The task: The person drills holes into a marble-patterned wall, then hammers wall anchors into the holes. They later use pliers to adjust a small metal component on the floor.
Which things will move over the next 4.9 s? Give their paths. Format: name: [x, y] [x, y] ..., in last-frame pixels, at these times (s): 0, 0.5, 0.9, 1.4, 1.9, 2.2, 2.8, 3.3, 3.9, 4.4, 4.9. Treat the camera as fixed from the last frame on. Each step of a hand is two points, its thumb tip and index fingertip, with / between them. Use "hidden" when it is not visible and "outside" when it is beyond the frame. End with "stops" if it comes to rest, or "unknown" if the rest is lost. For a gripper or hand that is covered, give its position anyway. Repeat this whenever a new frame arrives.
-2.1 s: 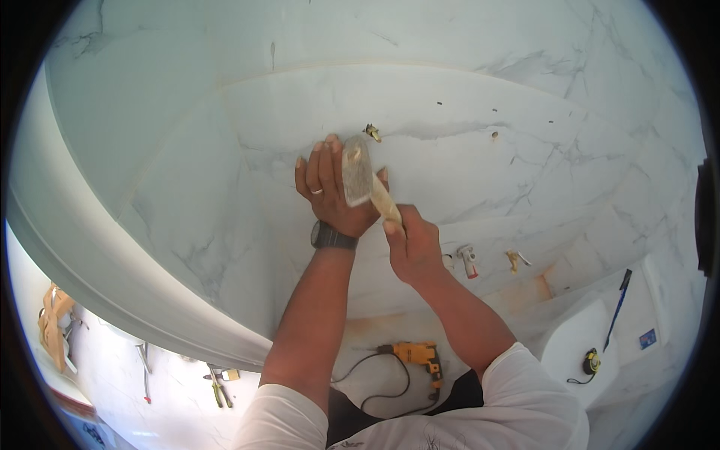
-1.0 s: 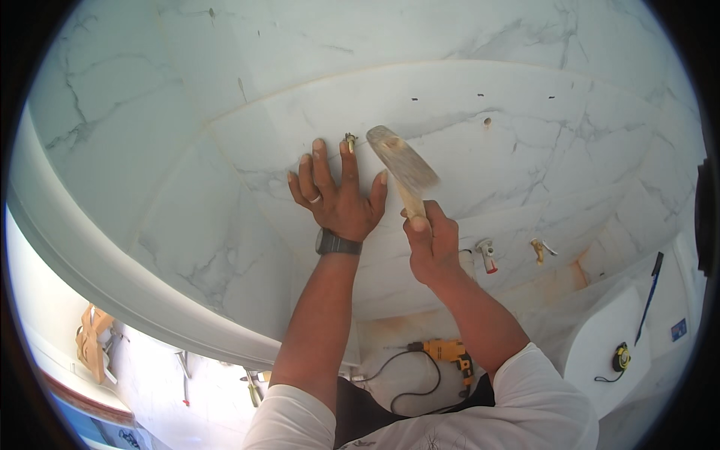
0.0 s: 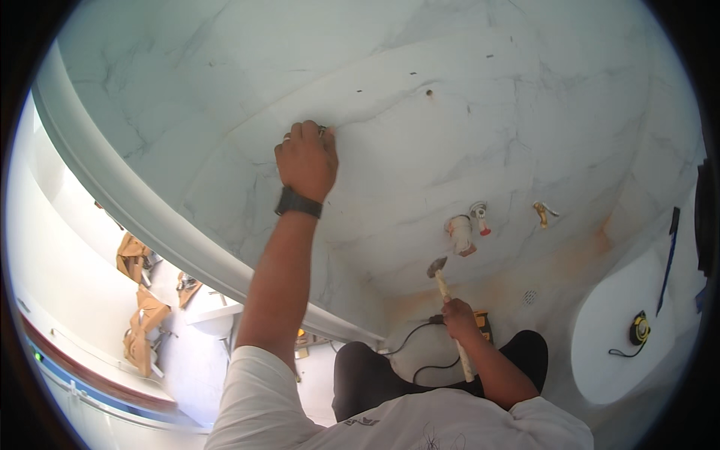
wooden-handled hammer: [447, 297] [453, 323] [459, 327] [459, 346] [427, 352] [401, 351] stops
yellow corded power drill: [478, 322] [478, 322] [478, 322] [478, 322] [478, 322] [478, 322] [465, 313] [440, 287] [391, 238] [359, 248] [332, 248]
brass-colored wall anchor bolt: [322, 130] [318, 130] [317, 131] [383, 263] [403, 334] [409, 357] hidden hidden hidden hidden hidden
left hand: [332, 134]/[317, 138] [323, 133]/[313, 147] [324, 135]/[310, 148] [383, 278]/[380, 278] [402, 376]/[399, 374] [397, 373]/[394, 375] [418, 340]/[413, 336] [397, 264]/[425, 261] [312, 209]/[374, 198] [287, 216]/[345, 205] [264, 215]/[321, 208]
right hand: [447, 297]/[445, 313] [442, 324]/[444, 338] [446, 330]/[449, 343] [448, 355]/[449, 358] [433, 363]/[439, 358] [432, 377]/[434, 370] [463, 329]/[466, 330] [447, 349]/[468, 321] [389, 325]/[403, 265] [367, 333]/[379, 268] [351, 336]/[345, 267]

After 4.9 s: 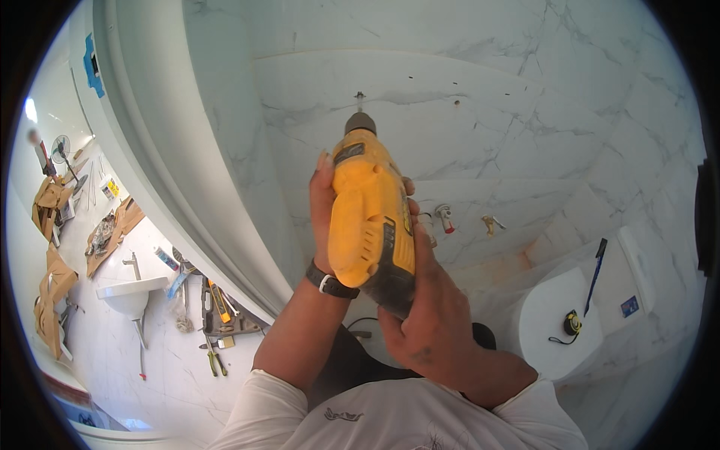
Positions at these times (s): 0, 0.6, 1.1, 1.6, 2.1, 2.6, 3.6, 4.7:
yellow corded power drill: [369, 211] [425, 202] [446, 192] [396, 212] [390, 197] [400, 207] [401, 205] [390, 199]
left hand: [312, 157]/[388, 166] [362, 135]/[423, 149] [409, 128]/[434, 141] [345, 156]/[409, 168] [335, 139]/[404, 150] [346, 141]/[408, 157] [348, 136]/[404, 153] [345, 131]/[400, 150]
right hand: [391, 305]/[422, 225] [432, 278]/[456, 213] [437, 265]/[452, 218] [412, 294]/[443, 219] [418, 283]/[446, 203] [415, 289]/[446, 214] [409, 287]/[441, 210] [397, 284]/[435, 207]

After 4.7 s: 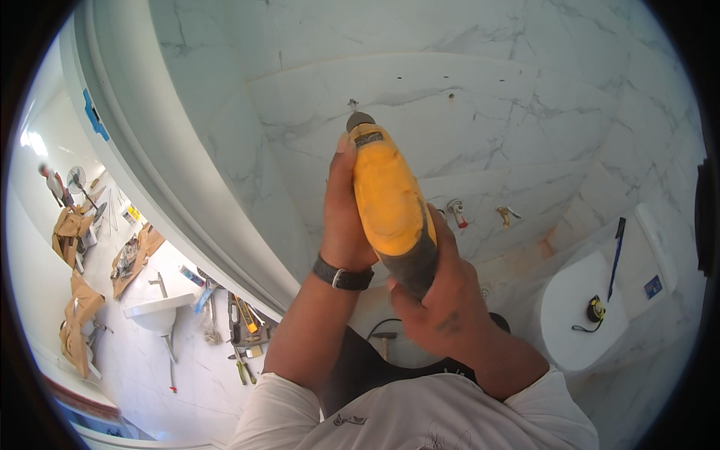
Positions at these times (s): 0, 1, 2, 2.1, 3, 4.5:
yellow corded power drill: [389, 200] [454, 230] [519, 194] [520, 195] [522, 184] [512, 190]
left hand: [334, 141]/[391, 152] [398, 170]/[446, 180] [480, 136]/[510, 154] [480, 135]/[510, 153] [489, 125]/[513, 142] [488, 134]/[506, 150]
right hand: [398, 282]/[429, 204] [467, 301]/[493, 231] [517, 257]/[543, 201] [516, 256]/[542, 200] [521, 244]/[545, 194] [510, 249]/[526, 208]

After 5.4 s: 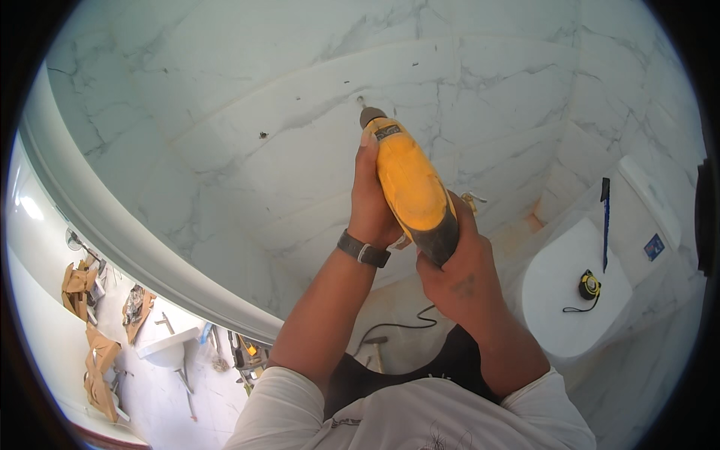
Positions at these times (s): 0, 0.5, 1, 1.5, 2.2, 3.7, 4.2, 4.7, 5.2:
yellow corded power drill: [412, 188] [417, 190] [430, 186] [436, 177] [436, 180] [413, 240] [398, 303] [405, 308] [408, 308]
left hand: [355, 135]/[408, 144] [363, 132]/[411, 141] [382, 131]/[415, 139] [381, 121]/[421, 130] [388, 120]/[422, 129] [377, 199]/[410, 194] [375, 292]/[384, 293] [281, 369]/[282, 364] [296, 426]/[297, 428]
right hand: [427, 252]/[444, 194] [428, 251]/[452, 190] [434, 247]/[453, 196] [443, 240]/[463, 187] [440, 242]/[464, 184] [421, 298]/[446, 243] [413, 325]/[424, 316] [414, 314]/[418, 318] [422, 325]/[427, 327]

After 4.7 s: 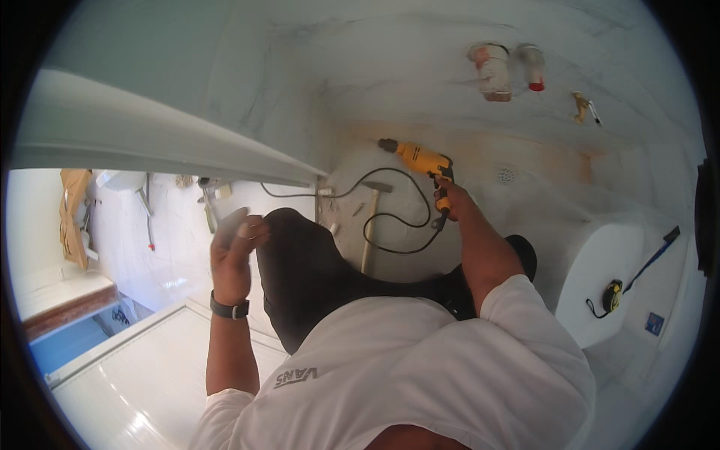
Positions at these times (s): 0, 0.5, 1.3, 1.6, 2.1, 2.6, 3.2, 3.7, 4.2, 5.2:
steel chisel: hidden hidden hidden hidden hidden hidden hidden [215, 111] [255, 245] [330, 191]
left hand: [246, 227]/[250, 212] [254, 280]/[255, 280] [254, 211]/[256, 215] [253, 202]/[254, 204] [240, 162]/[239, 163] [245, 92]/[241, 90] [236, 89]/[237, 89] [220, 127]/[223, 130] [254, 245]/[261, 241] [344, 194]/[339, 180]
right hand: [436, 176]/[437, 184] [434, 191]/[437, 194] unknown

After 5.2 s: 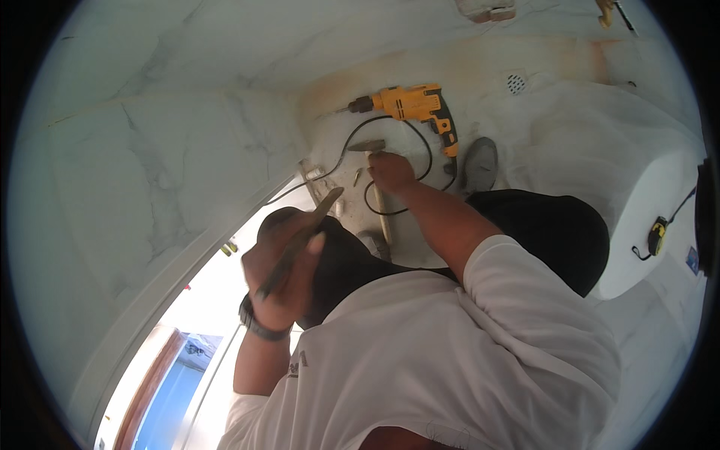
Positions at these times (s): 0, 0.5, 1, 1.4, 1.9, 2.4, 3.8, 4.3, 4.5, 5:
brass-colored wall anchor bolt: [357, 177] [355, 163] [352, 96] hidden hidden hidden hidden hidden hidden hidden
steel chisel: [300, 242] [318, 172] [303, 179] [392, 179] [581, 360] [576, 375] [422, 135] [434, 175] stops
left hand: [317, 239]/[306, 217] [340, 168]/[333, 167] [333, 97]/[345, 103] unknown
right hand: [371, 172]/[375, 170] [359, 166]/[363, 165] [355, 110]/[362, 90] [391, 139]/[402, 130] [424, 166]/[413, 143] [406, 170]/[403, 150] [421, 142]/[423, 137] [421, 185]/[427, 185] [389, 174]/[394, 171] [382, 164]/[388, 155]

